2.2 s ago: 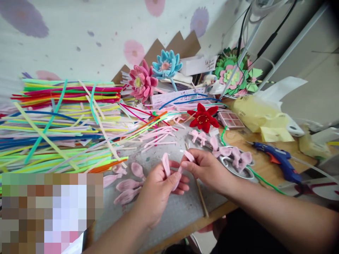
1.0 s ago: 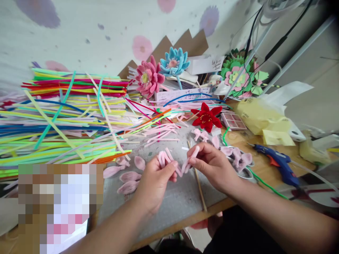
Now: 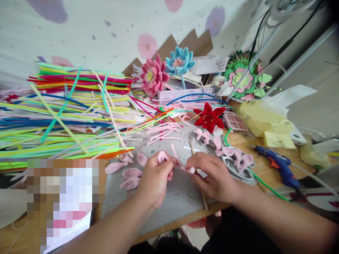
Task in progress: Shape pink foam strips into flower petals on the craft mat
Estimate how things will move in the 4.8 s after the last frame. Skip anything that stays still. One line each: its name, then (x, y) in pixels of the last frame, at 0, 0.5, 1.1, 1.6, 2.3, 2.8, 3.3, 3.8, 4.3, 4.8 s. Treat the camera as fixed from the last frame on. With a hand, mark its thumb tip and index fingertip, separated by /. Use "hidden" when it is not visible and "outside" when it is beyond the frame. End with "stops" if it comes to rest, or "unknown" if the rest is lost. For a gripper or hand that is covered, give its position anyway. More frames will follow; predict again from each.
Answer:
bunch of pink pipe cleaner strips: (178, 164) (173, 161) (172, 160) (173, 162) (185, 174) (184, 174) (187, 173) (189, 184) (183, 165) (176, 169)
left hand: (178, 159)/(172, 167) (173, 154)/(169, 159) (169, 151)/(166, 159) (175, 152)/(170, 159) (186, 169)/(185, 174) (186, 164)/(181, 171) (189, 167)/(186, 172) (190, 172)/(185, 173) (176, 156)/(174, 157) (178, 157)/(173, 157)
right hand: (192, 172)/(186, 173) (180, 174)/(183, 175) (183, 170)/(189, 177) (181, 178)/(191, 188) (194, 162)/(192, 165) (205, 151)/(203, 155) (200, 146)/(201, 148) (197, 141)/(200, 142) (189, 170)/(189, 169) (192, 185)/(195, 188)

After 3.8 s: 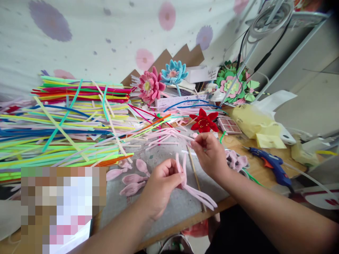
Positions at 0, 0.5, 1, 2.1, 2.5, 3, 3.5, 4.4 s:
bunch of pink pipe cleaner strips: (186, 186) (180, 168) (174, 173) (176, 172) (176, 174) (174, 172) (176, 167) (185, 169)
left hand: (187, 175)/(182, 175) (174, 159)/(171, 160) (175, 161)/(171, 161) (168, 155)/(169, 161) (171, 157)/(171, 166) (168, 155)/(169, 162) (177, 160)/(177, 163) (190, 172)/(188, 177)
right hand: (193, 145)/(195, 146) (186, 173)/(187, 172) (189, 188)/(193, 190) (183, 179)/(191, 190) (182, 178)/(179, 179) (173, 175)/(180, 183) (176, 172)/(178, 178) (186, 159)/(193, 165)

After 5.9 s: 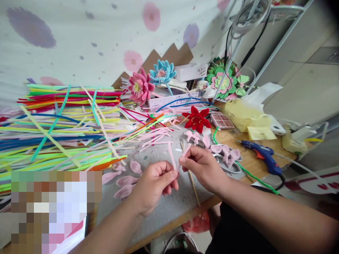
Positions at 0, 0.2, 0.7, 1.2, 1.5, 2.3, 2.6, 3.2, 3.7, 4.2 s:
bunch of pink pipe cleaner strips: (176, 165) (175, 167) (178, 183) (179, 183) (184, 191) (182, 177) (177, 171) (204, 227) (193, 186) (195, 216)
left hand: (179, 170)/(174, 179) (177, 169)/(172, 180) (184, 176)/(180, 182) (182, 173)/(180, 180) (183, 192)/(179, 201) (175, 184)/(173, 195) (170, 188)/(170, 200) (196, 221)/(189, 240) (189, 203)/(189, 212) (191, 212)/(186, 227)
right hand: (179, 158)/(186, 166) (180, 169)/(176, 169) (185, 172)/(181, 177) (186, 173)/(180, 174) (190, 189)/(182, 191) (183, 180)/(184, 184) (174, 182)/(175, 186) (219, 242)/(205, 232) (191, 196)/(198, 202) (201, 218)/(198, 217)

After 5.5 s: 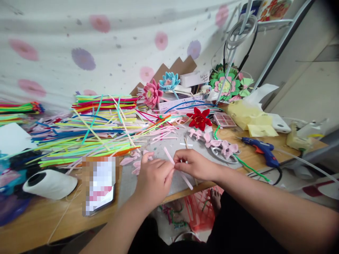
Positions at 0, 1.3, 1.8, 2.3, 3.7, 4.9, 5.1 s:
bunch of pink pipe cleaner strips: (175, 167) (174, 166) (171, 154) (173, 149) (181, 148) (182, 149) (183, 150)
left hand: (172, 168)/(173, 176) (179, 172)/(174, 183) (173, 158)/(165, 148) (168, 154)/(168, 157) (182, 147)/(182, 154) (185, 148)/(184, 157) (187, 150)/(187, 157)
right hand: (175, 166)/(178, 169) (181, 164)/(182, 171) (177, 160)/(179, 165) (177, 154)/(179, 161) (180, 145)/(184, 148) (180, 144)/(185, 147) (182, 147)/(183, 146)

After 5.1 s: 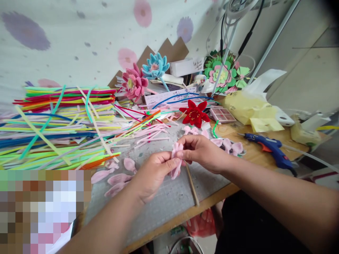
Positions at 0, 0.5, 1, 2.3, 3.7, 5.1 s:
bunch of pink pipe cleaner strips: (176, 159) (176, 186) (174, 183) (178, 165) (192, 182) (169, 164)
left hand: (182, 159)/(183, 169) (184, 189)/(184, 195) (186, 179)/(185, 186) (183, 164)/(184, 173) (191, 180)/(187, 193) (175, 156)/(176, 164)
right hand: (175, 156)/(176, 153) (188, 190)/(175, 186) (188, 178)/(183, 180) (188, 167)/(187, 167) (188, 176)/(191, 178) (181, 160)/(172, 160)

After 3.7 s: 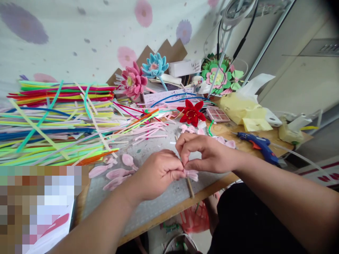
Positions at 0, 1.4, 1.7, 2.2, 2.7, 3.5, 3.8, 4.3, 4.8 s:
bunch of pink pipe cleaner strips: (188, 174) (166, 157) (172, 153) (171, 153) (175, 155) (169, 161) (172, 159) (175, 155) (176, 152)
left hand: (187, 172)/(183, 183) (173, 150)/(173, 157) (177, 150)/(177, 156) (171, 153)/(171, 164) (174, 152)/(173, 162) (176, 155)/(176, 162) (177, 155)/(175, 164) (175, 155)/(174, 164) (174, 153)/(175, 161)
right hand: (184, 167)/(187, 169) (178, 153)/(170, 153) (177, 152)/(174, 152) (176, 149)/(175, 152) (179, 156)/(175, 153) (182, 155)/(172, 157) (182, 153)/(175, 156) (180, 154)/(179, 153) (177, 154)/(182, 159)

